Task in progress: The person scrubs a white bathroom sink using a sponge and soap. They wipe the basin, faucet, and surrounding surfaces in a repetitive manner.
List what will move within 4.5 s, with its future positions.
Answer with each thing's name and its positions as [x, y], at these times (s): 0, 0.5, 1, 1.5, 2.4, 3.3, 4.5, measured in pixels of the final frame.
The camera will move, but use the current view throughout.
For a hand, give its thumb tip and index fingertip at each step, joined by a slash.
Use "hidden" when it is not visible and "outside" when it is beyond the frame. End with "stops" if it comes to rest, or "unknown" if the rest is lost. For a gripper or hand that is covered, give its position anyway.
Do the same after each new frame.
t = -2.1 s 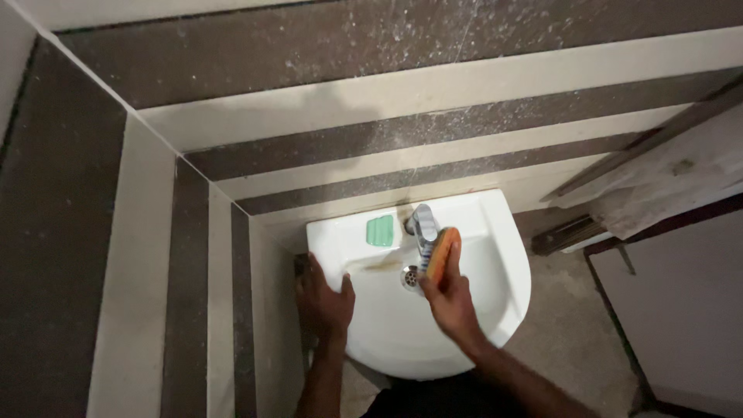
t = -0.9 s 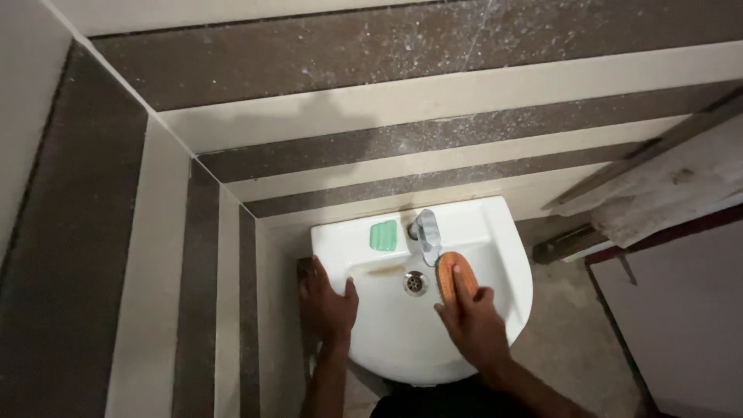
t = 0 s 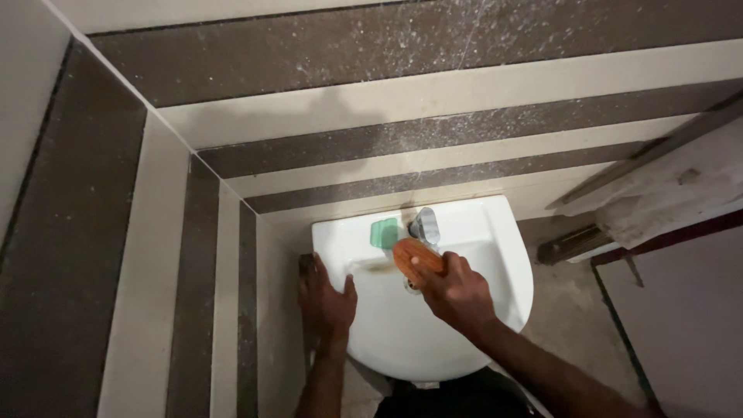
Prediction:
orange scrub brush: [420, 262] [427, 272] [431, 277] [430, 279] [442, 277] [443, 251] [452, 234]
right hand: [430, 284]/[419, 259] [445, 292]/[418, 268] [452, 295]/[421, 272] [449, 295]/[418, 271] [441, 275]/[449, 261] [431, 266]/[452, 240] [450, 255]/[462, 222]

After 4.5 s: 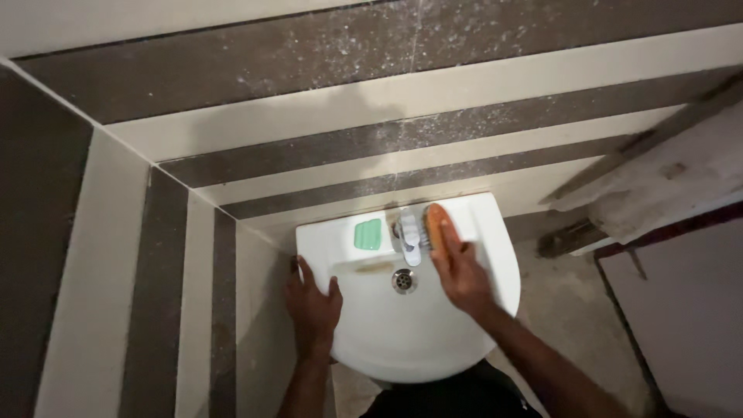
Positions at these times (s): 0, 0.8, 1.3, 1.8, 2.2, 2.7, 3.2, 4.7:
orange scrub brush: [439, 235] [437, 235] [437, 231] [446, 227] [444, 226] [458, 215] [442, 220] [484, 220]
left hand: [334, 280]/[299, 257] [338, 275]/[302, 256] [342, 252]/[306, 235] [336, 251]/[306, 234] stops
right hand: [438, 255]/[449, 222] [429, 254]/[439, 217] [427, 249]/[442, 218] [433, 243]/[445, 215] [434, 246]/[442, 217] [452, 235]/[448, 211] [445, 236]/[440, 222] [475, 231]/[481, 208]

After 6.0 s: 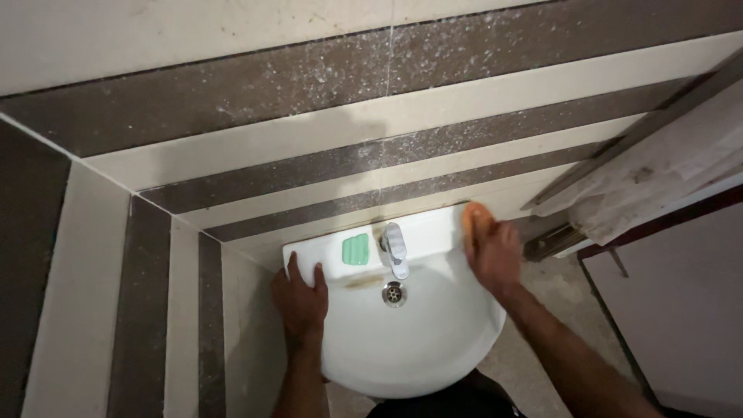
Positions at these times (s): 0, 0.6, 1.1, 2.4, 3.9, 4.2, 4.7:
orange scrub brush: [479, 226] [490, 217] [474, 222] [461, 229] [494, 226] [475, 240] [484, 233]
right hand: [470, 240]/[480, 208] [473, 223]/[495, 219] [460, 228]/[483, 206] [461, 243]/[456, 217] [490, 237]/[485, 213] [479, 257]/[468, 239] [481, 251]/[474, 228]

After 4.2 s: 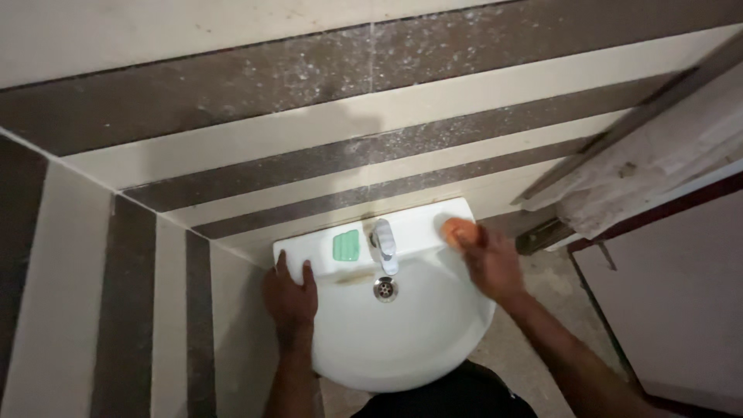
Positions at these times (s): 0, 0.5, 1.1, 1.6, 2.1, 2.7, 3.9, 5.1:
orange scrub brush: [464, 236] [473, 228] [481, 218] [472, 219] [470, 220] [482, 217] [463, 220] [457, 212]
right hand: [468, 252]/[457, 234] [470, 246]/[463, 223] [472, 232]/[473, 207] [462, 238]/[462, 213] [459, 235]/[467, 207] [466, 235]/[480, 202] [454, 240]/[462, 210] [446, 232]/[456, 202]

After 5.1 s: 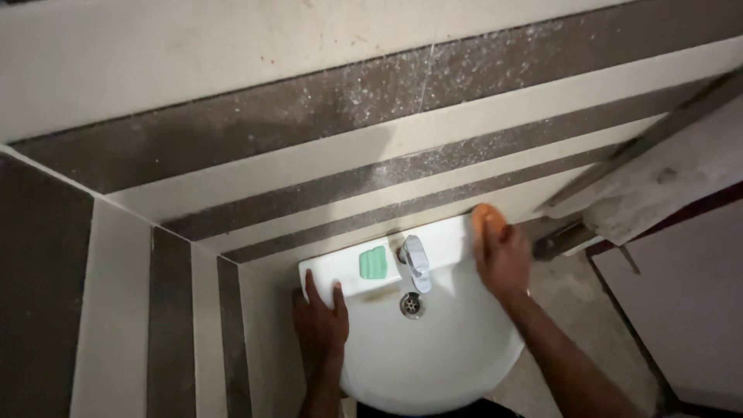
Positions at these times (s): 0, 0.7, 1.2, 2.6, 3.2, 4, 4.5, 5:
orange scrub brush: [488, 229] [507, 239] [502, 231] [455, 253] [444, 251] [443, 253] [443, 255] [456, 251]
right hand: [477, 249]/[487, 219] [488, 253]/[507, 228] [488, 247]/[498, 221] [442, 272]/[447, 239] [441, 269]/[448, 238] [437, 272]/[444, 240] [439, 271]/[439, 238] [449, 274]/[448, 243]

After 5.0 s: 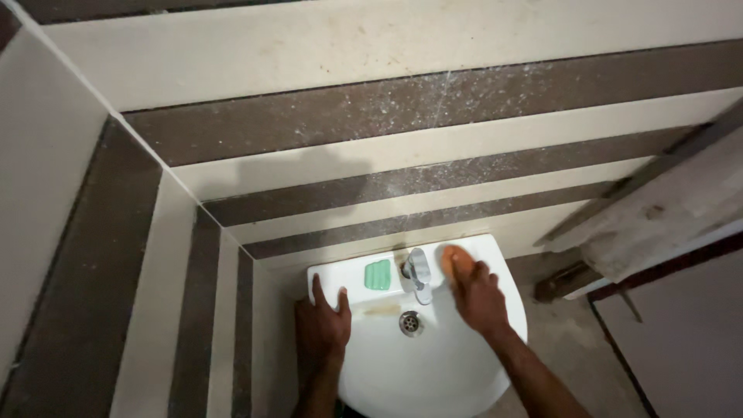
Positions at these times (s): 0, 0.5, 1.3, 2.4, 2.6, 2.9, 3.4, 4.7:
orange scrub brush: [459, 267] [466, 266] [443, 292] [452, 278] [458, 270] [443, 271] [478, 257] [452, 261]
right hand: [451, 289]/[451, 259] [454, 289]/[466, 260] [428, 315]/[444, 282] [440, 301]/[457, 266] [444, 290]/[454, 260] [434, 286]/[436, 254] [460, 272]/[474, 245] [448, 279]/[453, 253]

